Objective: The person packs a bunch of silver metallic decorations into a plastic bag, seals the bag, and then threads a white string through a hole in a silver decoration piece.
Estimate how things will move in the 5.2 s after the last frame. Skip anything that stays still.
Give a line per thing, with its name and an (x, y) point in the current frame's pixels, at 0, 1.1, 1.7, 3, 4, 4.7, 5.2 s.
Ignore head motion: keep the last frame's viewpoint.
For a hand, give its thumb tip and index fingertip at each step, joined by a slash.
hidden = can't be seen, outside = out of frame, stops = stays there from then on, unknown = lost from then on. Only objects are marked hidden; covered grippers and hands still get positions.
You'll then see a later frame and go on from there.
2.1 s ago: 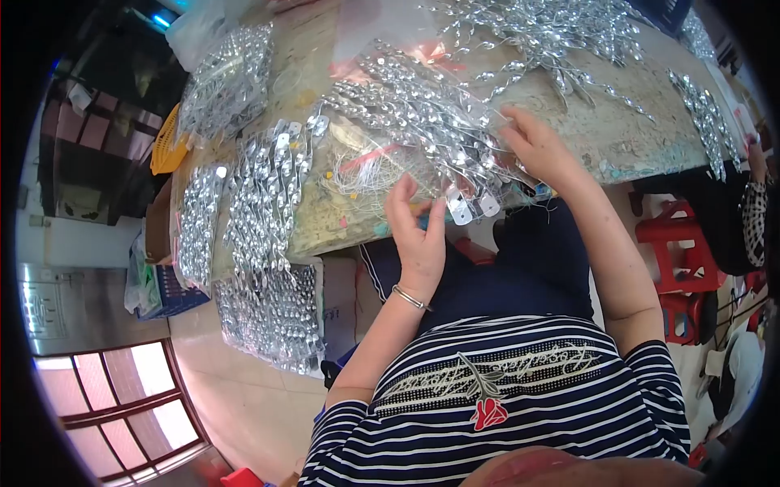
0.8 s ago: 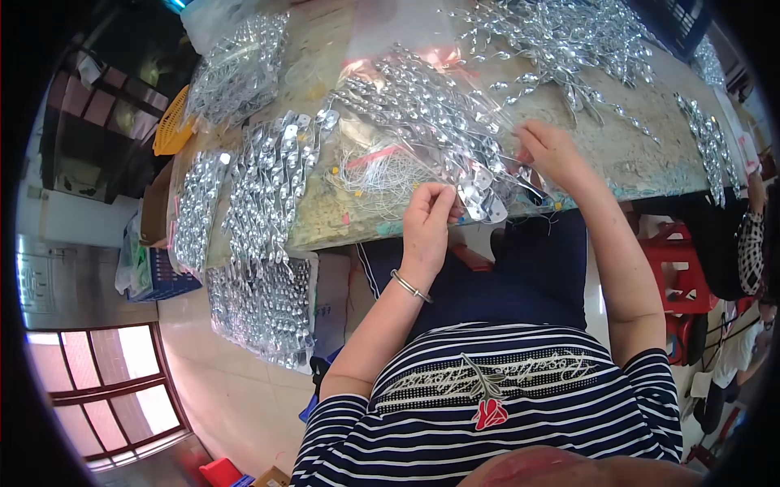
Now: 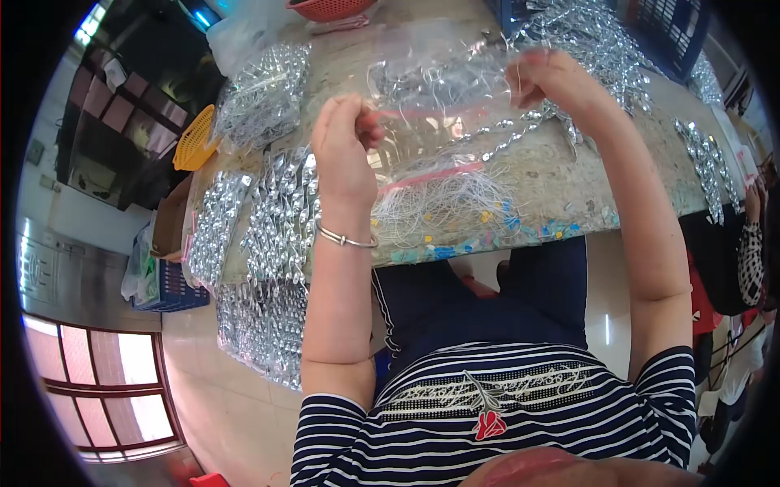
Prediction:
clear zip bag of silver spirals: (436, 91) (447, 170) (440, 169) (439, 165) (436, 164) stops
left hand: (350, 97)/(362, 105) (426, 250)/(432, 249) (402, 245)/(405, 242) (410, 235)/(409, 232) (415, 242)/(414, 237) stops
right hand: (519, 71)/(510, 81) (539, 220)/(526, 240) (540, 223)/(529, 241) (500, 222)/(496, 231) (507, 220)/(496, 201) (484, 199)/(479, 178) (446, 210)/(436, 179)

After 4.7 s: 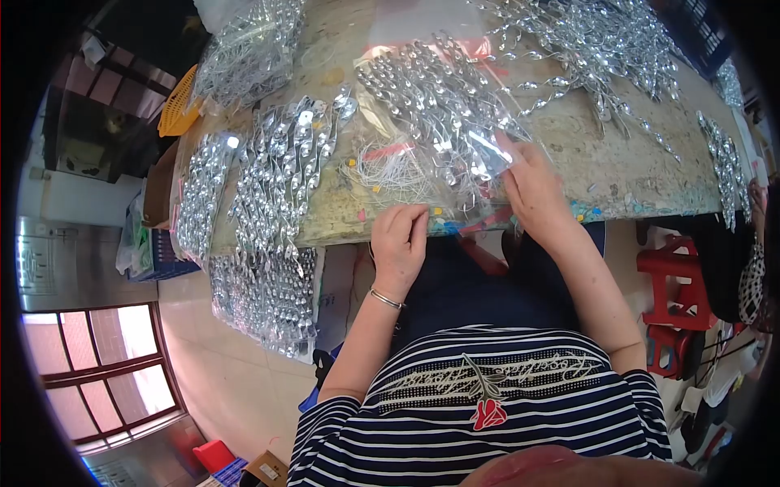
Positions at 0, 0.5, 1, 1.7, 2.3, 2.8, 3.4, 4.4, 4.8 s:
silver twisted metal strip: hidden hidden hidden hidden hidden hidden (491, 125) (520, 170) (554, 194)
right hand: (506, 173)/(501, 148) (462, 183)/(453, 147) (448, 164)/(436, 129) (476, 180)/(456, 147) (451, 181)/(438, 144) (545, 186)/(545, 156) (541, 181)/(538, 197) (587, 242)/(570, 231) (629, 259)/(608, 246)

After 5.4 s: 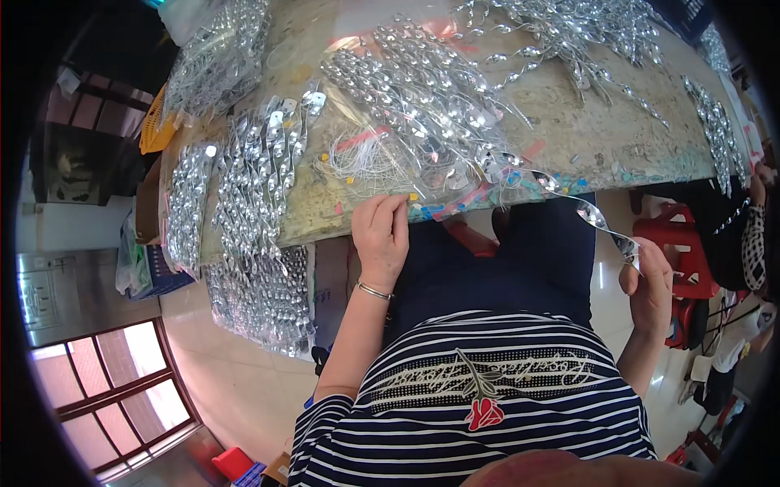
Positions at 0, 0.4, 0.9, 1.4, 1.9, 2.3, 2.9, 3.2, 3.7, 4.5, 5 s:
silver twisted metal strip: (556, 189) (548, 182) (567, 192) (592, 193) (525, 139) (478, 89) (459, 83) hidden hidden hidden hidden
right hand: (647, 250)/(627, 241) (639, 246)/(619, 239) (659, 256)/(641, 255) (673, 254)/(657, 252) (603, 211)/(584, 196) (545, 152)/(524, 135) (482, 127)/(481, 104) (514, 180)/(512, 175) (506, 178)/(508, 160) (480, 160)/(477, 155) (445, 172)/(440, 166)

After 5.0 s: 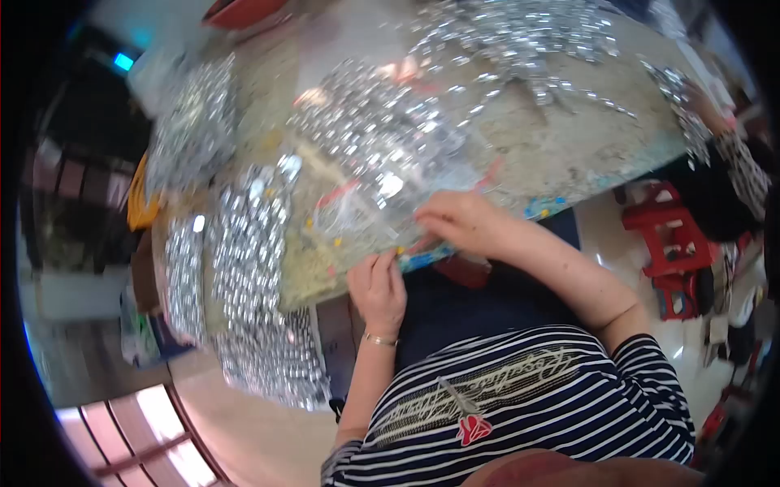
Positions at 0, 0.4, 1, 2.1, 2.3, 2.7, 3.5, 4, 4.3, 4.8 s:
left hand: (390, 262)/(391, 253) (394, 264)/(394, 253) (407, 306)/(390, 295) (454, 274)/(440, 266) (453, 275)/(439, 272) (434, 299)/(435, 285) (431, 295)/(432, 276) (458, 288)/(448, 287) (445, 302)/(440, 298) (406, 273)/(389, 262)
right hand: (425, 223)/(419, 217) (477, 228)/(469, 223) (529, 264)/(518, 268) (456, 271)/(449, 264) (463, 269)/(452, 264) (467, 269)/(457, 263) (458, 272)/(453, 273) (457, 259)/(455, 266) (458, 259)/(456, 260) (483, 238)/(476, 241)

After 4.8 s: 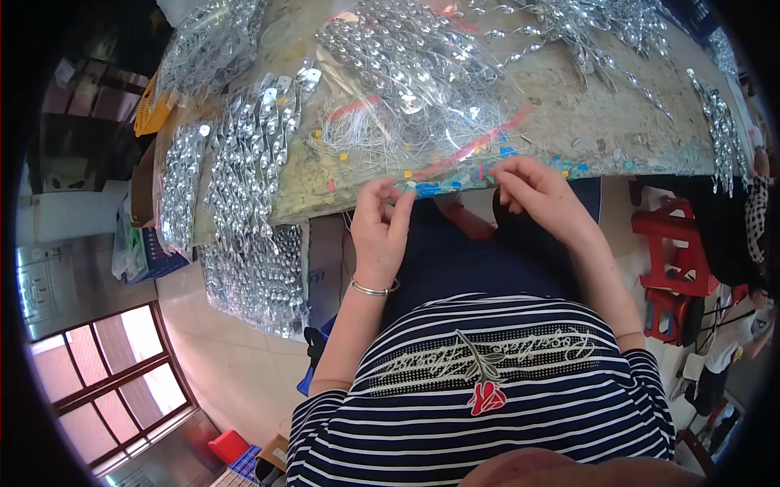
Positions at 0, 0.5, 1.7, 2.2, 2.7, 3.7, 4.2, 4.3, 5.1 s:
clear zip bag of silver spirals: (417, 78) (416, 78) (407, 70) (406, 70) (402, 72) stops
left hand: (410, 198)/(394, 184) (420, 174)/(415, 172) (411, 168)/(415, 168) (408, 167)/(414, 167) (405, 172)/(412, 167) (408, 180)/(414, 175) (403, 183)/(410, 177) stops
right hand: (500, 178)/(491, 181) (462, 170)/(467, 162) (408, 108)/(409, 89) (406, 94)/(413, 69) (423, 132)/(416, 110) (412, 158)/(403, 138) (427, 139)/(428, 133) (423, 134)/(427, 124) (427, 136)/(421, 125)

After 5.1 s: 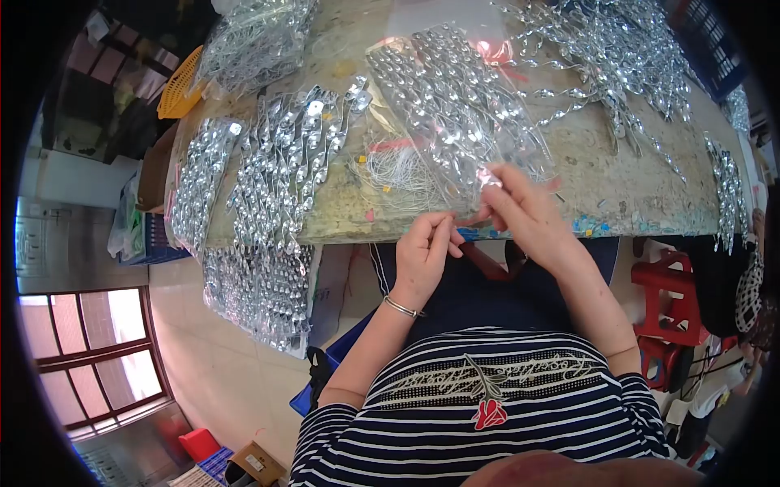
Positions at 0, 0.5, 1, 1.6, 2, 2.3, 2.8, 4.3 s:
clear zip bag of silver spirals: (459, 118) (460, 118) (463, 121) (466, 123) (520, 145) (521, 154) (519, 156) (512, 146)
left hand: (448, 223)/(454, 217) (444, 227)/(451, 224) (442, 227)/(449, 224) (439, 222)/(445, 218) (468, 226)/(473, 223) (471, 244)/(475, 241) (469, 253)/(475, 248) (457, 248)/(464, 246)
right hand: (486, 188)/(477, 175) (456, 199)/(454, 187) (467, 203)/(465, 196) (543, 157)/(543, 138) (605, 169)/(601, 146) (593, 221)/(595, 201) (542, 255)/(531, 245) (547, 221)/(539, 197)

